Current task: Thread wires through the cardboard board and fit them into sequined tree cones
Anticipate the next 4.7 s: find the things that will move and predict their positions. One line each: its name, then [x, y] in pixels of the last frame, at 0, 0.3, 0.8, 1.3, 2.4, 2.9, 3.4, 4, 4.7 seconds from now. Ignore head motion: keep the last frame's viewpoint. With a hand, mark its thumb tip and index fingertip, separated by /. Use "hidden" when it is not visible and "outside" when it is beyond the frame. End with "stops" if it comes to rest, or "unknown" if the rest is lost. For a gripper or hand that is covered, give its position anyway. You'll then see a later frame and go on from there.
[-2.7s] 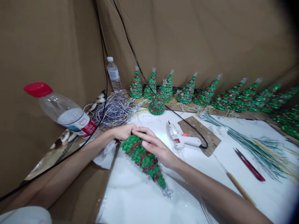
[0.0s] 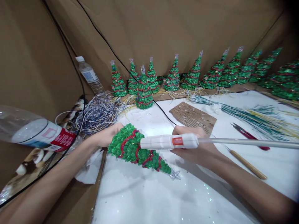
white hot glue gun: [171, 142] [172, 146] [172, 146] [172, 146] [173, 142] [174, 142] [175, 142] [175, 143] [180, 142]
left hand: [133, 145]/[121, 149] [132, 145]/[121, 150] [132, 146]/[121, 149] [132, 145]/[122, 149] [132, 150]/[124, 149] [131, 148]/[123, 149] [130, 149]/[123, 149] [130, 152]/[123, 151] [130, 152]/[124, 152]

